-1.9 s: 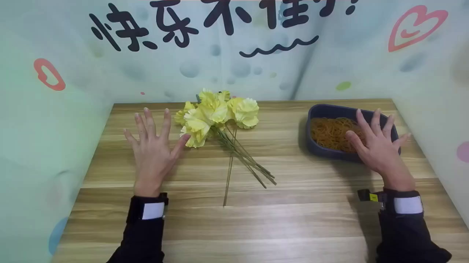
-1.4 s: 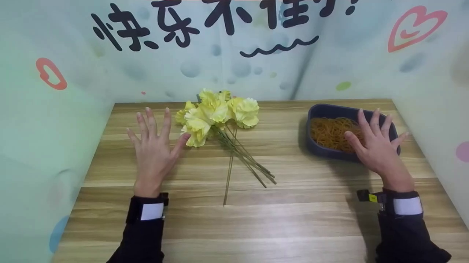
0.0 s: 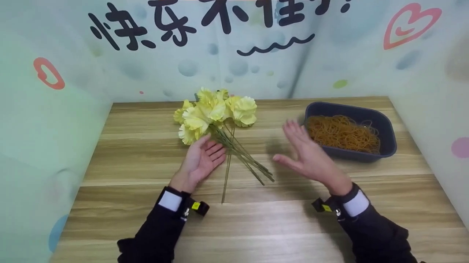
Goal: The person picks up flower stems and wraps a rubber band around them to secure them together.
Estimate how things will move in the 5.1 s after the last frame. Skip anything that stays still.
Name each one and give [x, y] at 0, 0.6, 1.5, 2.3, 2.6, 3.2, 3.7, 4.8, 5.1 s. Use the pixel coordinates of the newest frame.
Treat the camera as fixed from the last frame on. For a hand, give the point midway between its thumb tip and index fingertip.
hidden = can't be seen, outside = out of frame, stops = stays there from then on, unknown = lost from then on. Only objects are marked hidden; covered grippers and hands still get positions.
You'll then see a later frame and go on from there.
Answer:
bunch of yellow flowers: [217, 123] [217, 122] [216, 117] [204, 122] [199, 127] [184, 127] [180, 126] [171, 129] [168, 133]
left hand: [212, 135] [227, 127] [237, 119] [226, 122] [220, 122] [202, 123] [197, 122] [190, 121] [188, 123]
right hand: [279, 135] [252, 154] [249, 158] [255, 155] [256, 160] [249, 164] [253, 167] [321, 110] [324, 114]

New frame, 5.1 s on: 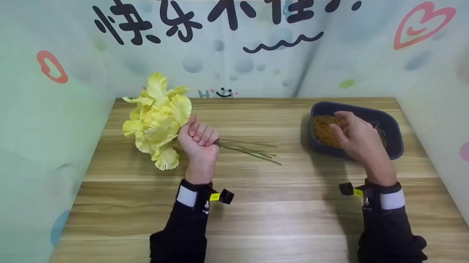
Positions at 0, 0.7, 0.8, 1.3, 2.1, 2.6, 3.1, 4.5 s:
bunch of yellow flowers: [171, 130] [169, 134] [169, 135] [170, 133] [171, 130] [172, 129] [172, 129] [181, 128]
orange rubber band: hidden hidden hidden hidden [339, 127] [342, 115] [317, 129] [286, 151]
left hand: [192, 121] [190, 123] [190, 123] [192, 123] [192, 122] [193, 121] [194, 121] [202, 122]
right hand: [331, 115] [330, 131] [329, 132] [327, 135] [338, 118] [345, 108] [327, 122] [293, 144]

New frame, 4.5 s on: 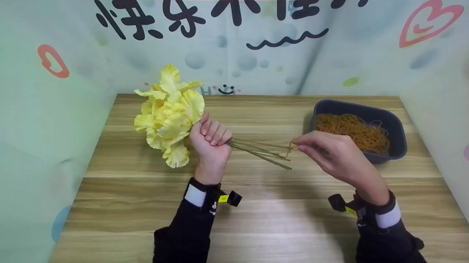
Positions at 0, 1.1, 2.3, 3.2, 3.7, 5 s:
orange rubber band: [289, 149] [289, 152] [282, 158] [289, 157] stops
left hand: [204, 119] [206, 119] [212, 120] stops
right hand: [297, 142] [294, 145] [279, 151] [285, 148] [292, 146] [291, 153]

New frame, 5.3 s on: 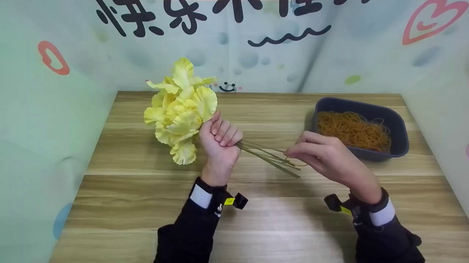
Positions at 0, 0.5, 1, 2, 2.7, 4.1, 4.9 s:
bunch of yellow flowers: [193, 122] [201, 122] [203, 121] [185, 119] [191, 129] [173, 129] [178, 127]
orange rubber band: [293, 161] [280, 161] [262, 153] [257, 153] [263, 151] [248, 151] [252, 156]
left hand: [215, 118] [223, 120] [224, 120] [206, 117] [212, 122] [193, 121] [200, 121]
right hand: [288, 151] [277, 152] [266, 143] [258, 153] [250, 149] [242, 159] [256, 166]

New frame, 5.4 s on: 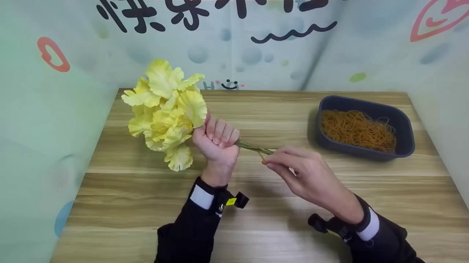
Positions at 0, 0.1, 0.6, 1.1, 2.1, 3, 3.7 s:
bunch of yellow flowers: [183, 123] [186, 121] [201, 118] [207, 116] [189, 124] [175, 126] [175, 126]
orange rubber band: [261, 155] [262, 153] [272, 155] [273, 158] [264, 157] [251, 158] [255, 159]
left hand: [209, 122] [213, 123] [226, 123] [230, 121] [210, 121] [196, 119] [199, 120]
right hand: [265, 159] [266, 154] [277, 138] [277, 137] [259, 154] [249, 176] [255, 175]

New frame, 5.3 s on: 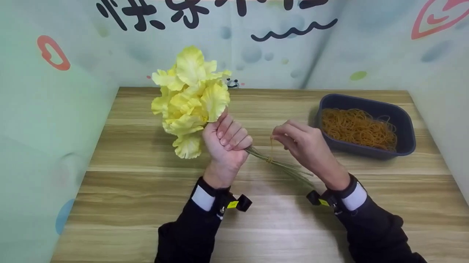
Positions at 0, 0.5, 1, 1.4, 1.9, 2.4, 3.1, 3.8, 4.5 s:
bunch of yellow flowers: [199, 118] [191, 121] [186, 123] [180, 124] [176, 124] [176, 123] [179, 124] [184, 121] [196, 114]
orange rubber band: [271, 151] [265, 153] [260, 152] [256, 150] [252, 154] [253, 157] [260, 157] [267, 154] [274, 160]
left hand: [221, 118] [213, 118] [206, 118] [200, 118] [196, 118] [198, 118] [202, 118] [209, 119] [220, 118]
right hand: [272, 131] [259, 144] [252, 158] [247, 165] [247, 171] [248, 178] [262, 171] [280, 157] [285, 146]

